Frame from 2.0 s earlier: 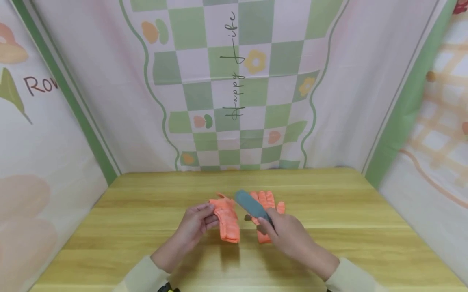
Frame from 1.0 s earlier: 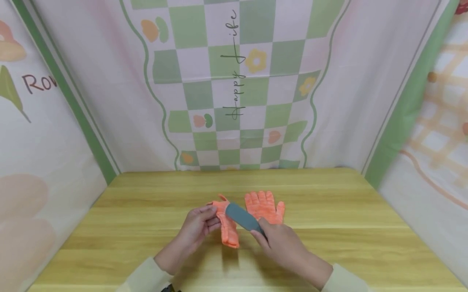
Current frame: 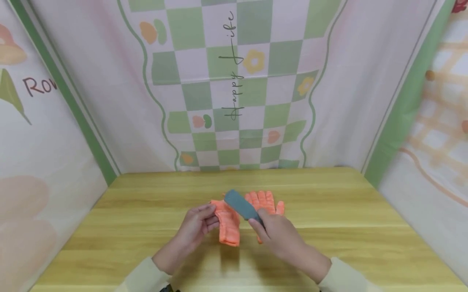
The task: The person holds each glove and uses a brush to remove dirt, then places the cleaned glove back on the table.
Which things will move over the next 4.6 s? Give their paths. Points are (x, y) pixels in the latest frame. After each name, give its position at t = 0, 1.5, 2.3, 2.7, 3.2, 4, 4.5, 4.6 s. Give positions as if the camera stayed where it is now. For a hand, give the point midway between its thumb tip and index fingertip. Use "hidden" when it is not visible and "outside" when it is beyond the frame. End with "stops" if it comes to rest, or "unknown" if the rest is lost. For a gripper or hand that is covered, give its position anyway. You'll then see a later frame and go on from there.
blue-gray cleaning brush: (244, 208) (260, 212) (241, 217) (246, 218) (256, 215) (243, 212) (248, 216) (249, 216)
right hand: (263, 224) (278, 227) (262, 232) (267, 233) (275, 229) (263, 228) (268, 231) (268, 231)

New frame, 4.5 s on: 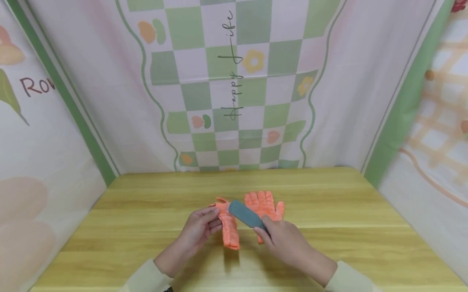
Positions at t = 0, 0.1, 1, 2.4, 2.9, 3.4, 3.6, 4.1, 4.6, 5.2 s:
blue-gray cleaning brush: (248, 217) (249, 216) (245, 207) (255, 217) (242, 210) (243, 214) (245, 215) (257, 210) (240, 212) (243, 218)
left hand: (233, 210) (234, 210) (232, 209) (225, 205) (231, 208) stops
right hand: (268, 232) (268, 232) (266, 224) (273, 230) (263, 228) (262, 230) (265, 232) (276, 225) (262, 229) (264, 232)

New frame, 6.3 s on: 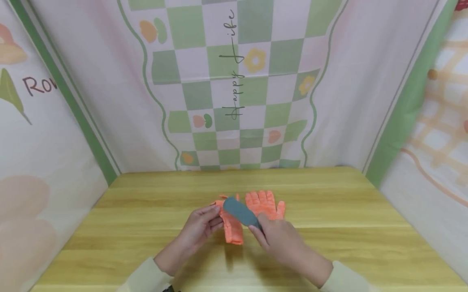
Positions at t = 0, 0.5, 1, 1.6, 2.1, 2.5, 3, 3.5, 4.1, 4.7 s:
orange knit glove: (230, 221) (229, 221) (227, 219) (231, 221) (230, 223) (227, 222) (220, 214) (219, 215) (216, 210) (219, 207)
blue-gray cleaning brush: (242, 213) (246, 218) (255, 218) (243, 208) (243, 214) (245, 217) (261, 221) (264, 218) (267, 218) (268, 219)
left hand: (232, 208) (233, 209) (231, 207) (234, 209) (234, 209) (232, 209) (220, 201) (222, 201) (218, 197) (222, 193)
right hand: (265, 230) (267, 233) (275, 232) (265, 227) (263, 231) (266, 234) (280, 235) (282, 232) stops

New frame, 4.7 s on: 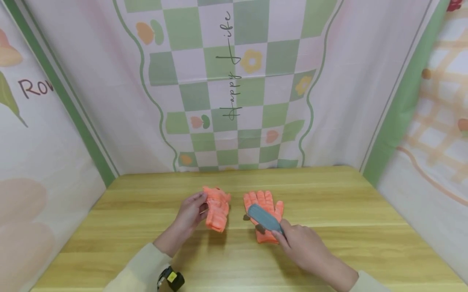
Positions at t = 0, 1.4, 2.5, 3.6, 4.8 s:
blue-gray cleaning brush: (266, 219) (268, 222) (267, 221) (275, 219) (286, 220)
left hand: (220, 194) (217, 201) (213, 208) (211, 211) (255, 212)
right hand: (284, 233) (286, 236) (286, 235) (294, 236) (306, 235)

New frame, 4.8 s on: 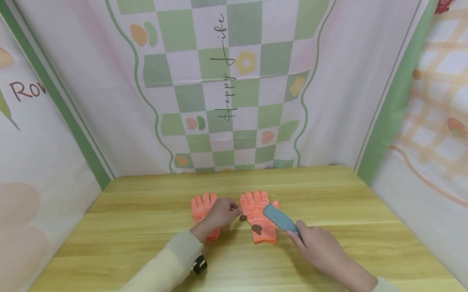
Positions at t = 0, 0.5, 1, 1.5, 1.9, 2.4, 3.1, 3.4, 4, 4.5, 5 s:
orange knit glove with brown stain: (260, 217) (260, 217) (262, 217) (263, 217) (262, 217) (261, 216) (264, 220) (265, 220) (267, 222) (264, 217) (253, 208)
left hand: (251, 212) (252, 214) (257, 218) (256, 217) (256, 215) (254, 208) (265, 212) unknown

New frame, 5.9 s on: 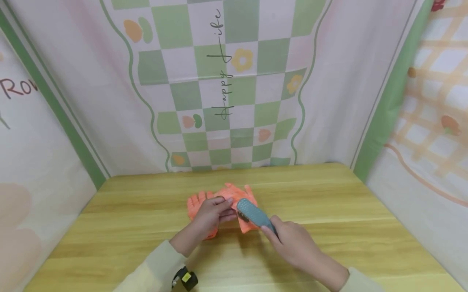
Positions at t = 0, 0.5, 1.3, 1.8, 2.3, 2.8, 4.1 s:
orange knit glove with brown stain: (240, 204) (237, 203) (234, 209) (233, 209) (232, 207) (232, 211) (233, 211)
blue-gray cleaning brush: (256, 215) (253, 216) (264, 215) (252, 217) (254, 220) (267, 216) (262, 218)
right hand: (275, 232) (273, 233) (284, 231) (273, 234) (275, 235) (288, 232) (282, 234)

